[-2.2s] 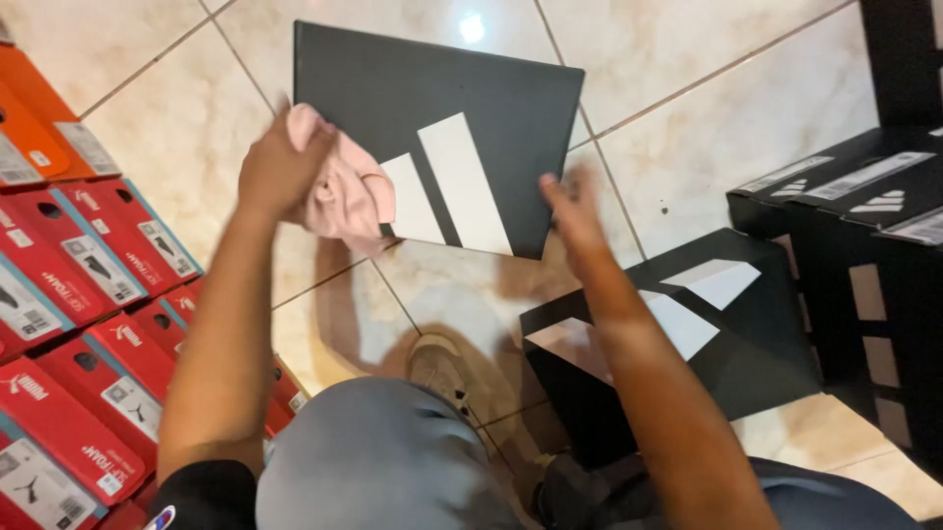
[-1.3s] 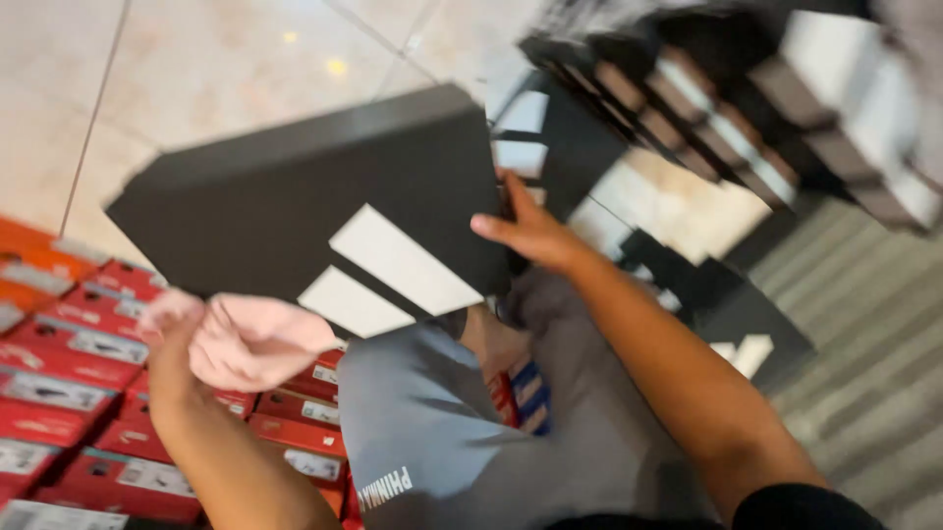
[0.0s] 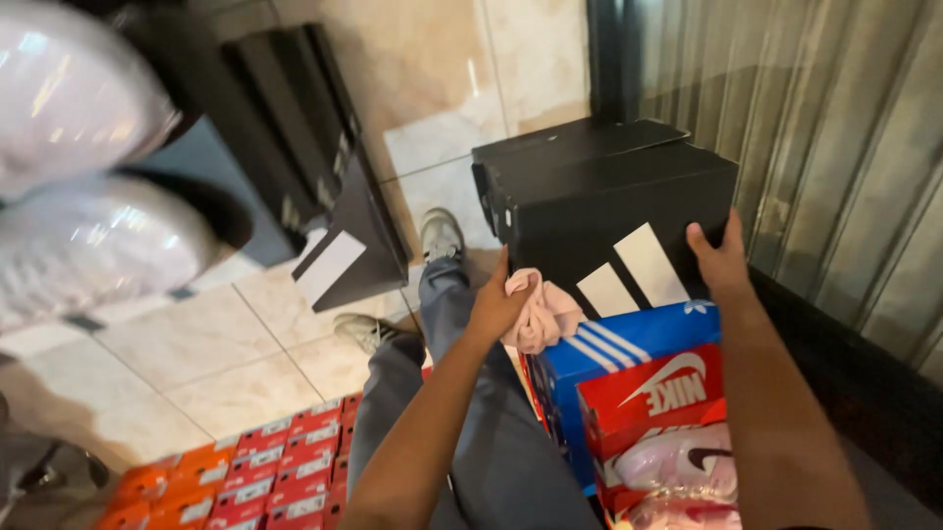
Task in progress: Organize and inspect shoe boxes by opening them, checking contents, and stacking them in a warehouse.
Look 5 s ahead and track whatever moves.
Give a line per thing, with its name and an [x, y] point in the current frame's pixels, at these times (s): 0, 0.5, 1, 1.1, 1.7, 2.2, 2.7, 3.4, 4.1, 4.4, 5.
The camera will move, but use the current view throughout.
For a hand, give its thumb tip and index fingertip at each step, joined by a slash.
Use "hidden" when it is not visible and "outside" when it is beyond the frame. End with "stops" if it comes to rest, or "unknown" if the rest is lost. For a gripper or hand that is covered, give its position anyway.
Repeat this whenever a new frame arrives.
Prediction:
pink cloth: [542, 312] [555, 314] [487, 320] [412, 318] [362, 272] [377, 237] [341, 264] outside outside outside outside
black Adidas shoe box: [351, 250] [351, 250] [351, 250] [351, 250] [351, 250] [313, 240] [280, 288] outside outside outside outside
left hand: [538, 278]/[509, 250] [549, 284]/[519, 253] [468, 300]/[470, 285] [392, 307]/[403, 306] [322, 307]/[338, 317] [299, 293]/[309, 298] [262, 329]/[265, 326] outside unknown
right hand: [688, 228]/[723, 206] [693, 219]/[720, 192] [601, 229]/[612, 191] [449, 311]/[434, 293] [345, 258]/[348, 222] [364, 221]/[357, 183] [332, 248]/[328, 243] outside outside outside outside

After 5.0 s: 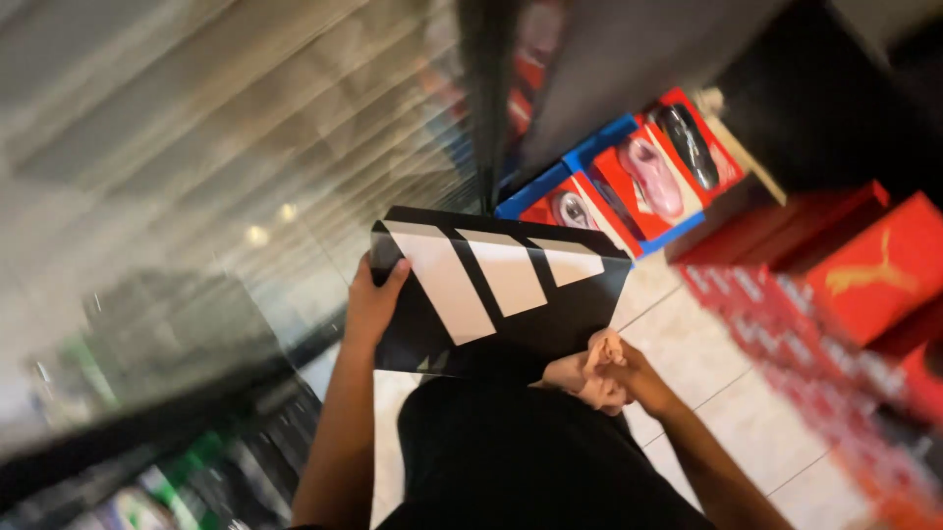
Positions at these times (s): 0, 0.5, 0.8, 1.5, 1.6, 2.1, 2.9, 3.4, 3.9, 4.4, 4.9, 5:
pink cloth: [588, 374] [505, 415] [466, 414] [506, 308] [478, 277] [540, 291] [559, 313] [536, 345] [539, 357] [522, 390] [374, 310] [369, 323]
black Adidas shoe box: [498, 294] [480, 306] [470, 312] [481, 298] [483, 299] [484, 297] [479, 296] [477, 295] [486, 286] [493, 292] [488, 292] [486, 297]
left hand: [409, 258]/[377, 251] [443, 225]/[427, 216] [470, 238]/[450, 230] [470, 238]/[454, 219] [467, 234]/[455, 221] [469, 226]/[461, 220] [466, 225]/[458, 221] [462, 226]/[452, 219] [475, 225]/[478, 206] [481, 226]/[484, 210] [473, 229]/[476, 211] [471, 232]/[474, 214]
right hand: [590, 366]/[594, 356] [522, 397]/[528, 387] [497, 397]/[503, 393] [482, 301]/[504, 286] [465, 282]/[481, 262] [514, 262]/[524, 250] [542, 298]/[563, 287] [495, 344]/[505, 339] [506, 356]/[515, 350] [513, 395]/[503, 395] [396, 333]/[399, 324] [405, 352]/[408, 344]

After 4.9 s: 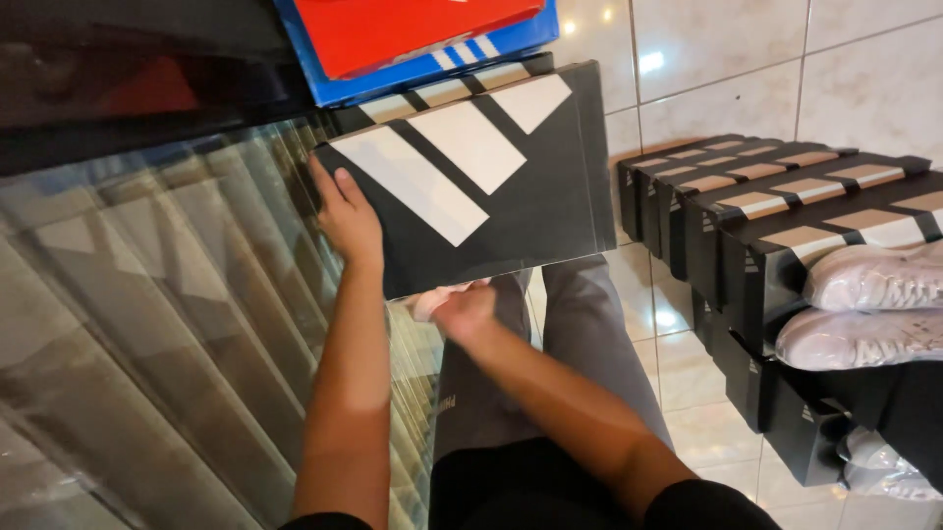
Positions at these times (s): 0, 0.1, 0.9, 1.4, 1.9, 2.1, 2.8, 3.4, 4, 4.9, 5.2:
pink cloth: [439, 300] [455, 303] [464, 321] [344, 279] [299, 120] [318, 171] [277, 328] [526, 449] [392, 386] [580, 269] [581, 242]
black Adidas shoe box: [464, 180] [470, 186] [474, 174] [474, 174] [471, 169] [474, 168] [465, 295] [460, 356] [448, 317] [470, 262] [454, 295]
left hand: [345, 170]/[314, 153] [349, 176]/[319, 158] [360, 224]/[319, 188] [375, 298]/[347, 285] [293, 138]/[309, 136] [343, 193]/[346, 199] [278, 391]/[274, 370] [473, 494]/[448, 447] [443, 472]/[427, 448] [436, 466]/[417, 441] [394, 374]/[347, 352]
right hand: [478, 284]/[469, 277] [506, 275]/[498, 269] [480, 308]/[472, 312] [546, 159]/[574, 110] [531, 166]/[605, 74] [532, 166]/[608, 75] [808, 310]/[711, 259] [552, 424]/[547, 382] [440, 416]/[440, 388] [538, 294]/[537, 273] [668, 205]/[639, 181]

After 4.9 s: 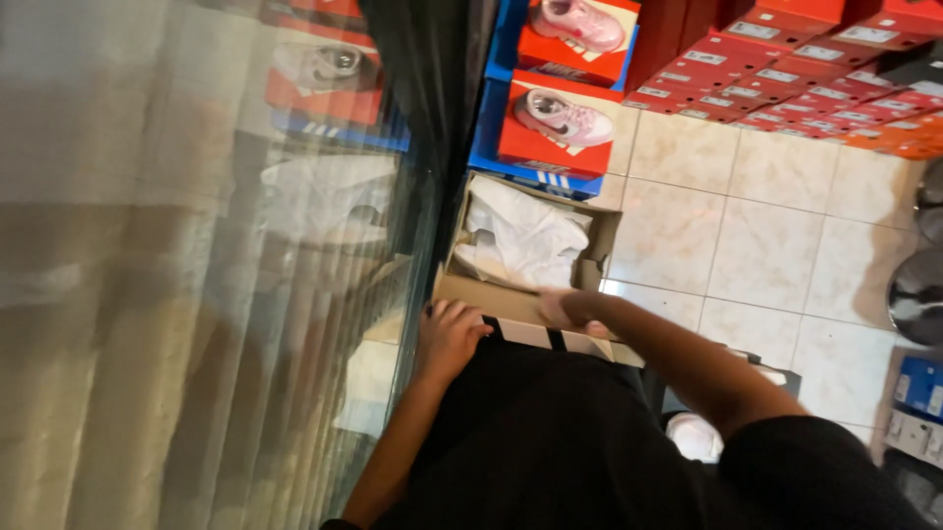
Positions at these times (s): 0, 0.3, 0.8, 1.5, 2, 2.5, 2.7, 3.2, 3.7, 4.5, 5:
pink cloth: [567, 312] [597, 259] [583, 292] [562, 284] [601, 313] [676, 395] [738, 426] [814, 433] [877, 367] outside outside
black Adidas shoe box: [530, 258] [534, 247] [509, 241] [497, 242] [486, 230] stops
left hand: [495, 329]/[483, 318] [500, 267]/[491, 242] [482, 266]/[467, 240] [461, 241]/[433, 214] [546, 321]/[560, 303] [644, 396]/[657, 376] [703, 414]/[715, 397] [788, 421]/[796, 410] [847, 340]/[854, 345] [856, 149]/[844, 153] [939, 47]/[874, 81]
right hand: [538, 317]/[537, 310] [641, 251]/[631, 238] [583, 284]/[599, 265] [576, 263]/[585, 263] [623, 305]/[620, 306] [687, 416]/[702, 389] [745, 463]/[767, 423] [813, 453]/[822, 439] [887, 378]/[884, 368] outside outside

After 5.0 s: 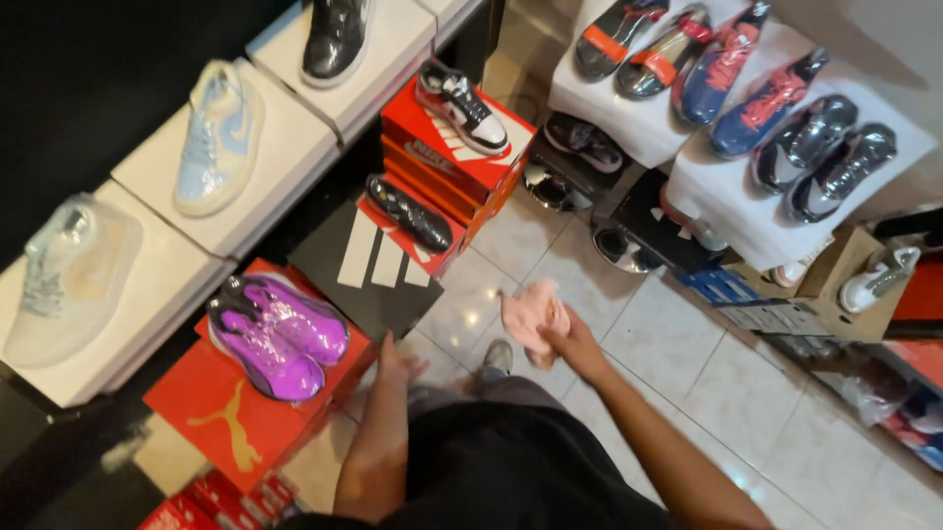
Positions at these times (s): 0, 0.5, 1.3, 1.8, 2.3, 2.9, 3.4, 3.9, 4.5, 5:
pink cloth: [533, 318] [492, 251] [451, 197] [475, 405] [515, 431] [420, 480] [412, 458] outside outside outside
black Adidas shoe box: [365, 272] [367, 263] [384, 272] [501, 397] [578, 459] [499, 492] [512, 518] outside outside [577, 492]
left hand: [389, 324]/[397, 346] [375, 313]/[391, 334] [384, 321]/[386, 361] [536, 407]/[521, 484] [608, 471]/outside [544, 521]/outside outside outside/[605, 519] outside outside/[645, 528]
right hand: [533, 328]/[538, 311] [496, 255]/[496, 244] [458, 197]/[443, 189] [485, 397]/[475, 418] [508, 453]/[493, 462] [453, 469]/[424, 507] [410, 485]/[368, 524] [538, 513]/outside outside outside

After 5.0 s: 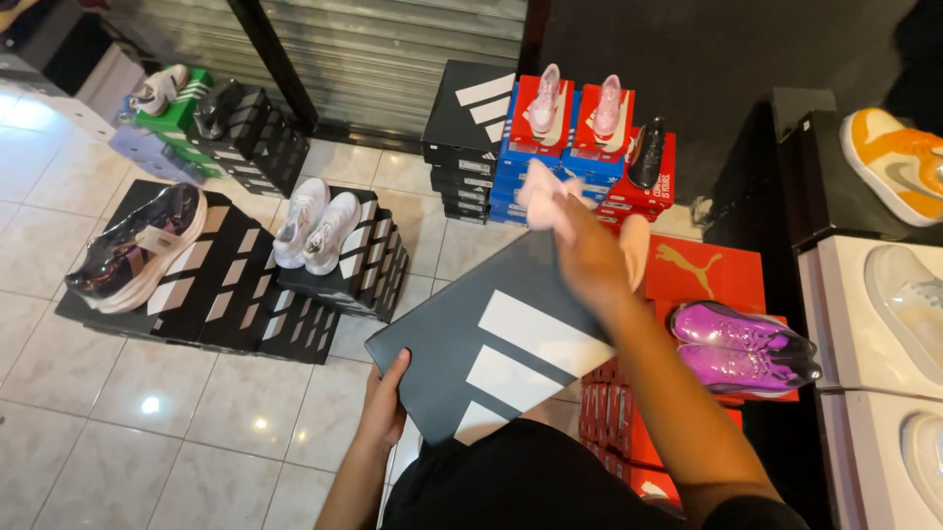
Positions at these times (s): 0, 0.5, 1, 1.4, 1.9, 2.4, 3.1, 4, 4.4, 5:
pink cloth: [575, 213] [516, 339] [528, 379] [608, 358] [502, 315] [358, 247] [395, 153] [435, 108] [443, 135] [440, 91]
black Adidas shoe box: [494, 346] [500, 312] [526, 343] [536, 326] [564, 328] [449, 218] [469, 81] [463, 35] [472, 59] [454, 17]
left hand: [401, 355]/[409, 346] [412, 331]/[397, 328] [442, 320]/[422, 314] [588, 410]/[610, 350] [482, 301]/[476, 287] [351, 242]/[350, 231] [408, 139]/[403, 141] [444, 89]/[438, 104] [447, 108]/[436, 124] [431, 63]/[425, 75]
right hand: [563, 233]/[558, 200] [534, 415]/[499, 401] [635, 363]/[629, 342] [633, 348]/[627, 334] [637, 333]/[643, 307] [551, 231]/[556, 219] [531, 74]/[538, 70] [487, 52]/[493, 27] [494, 83]/[515, 84] [438, 93]/[436, 98]

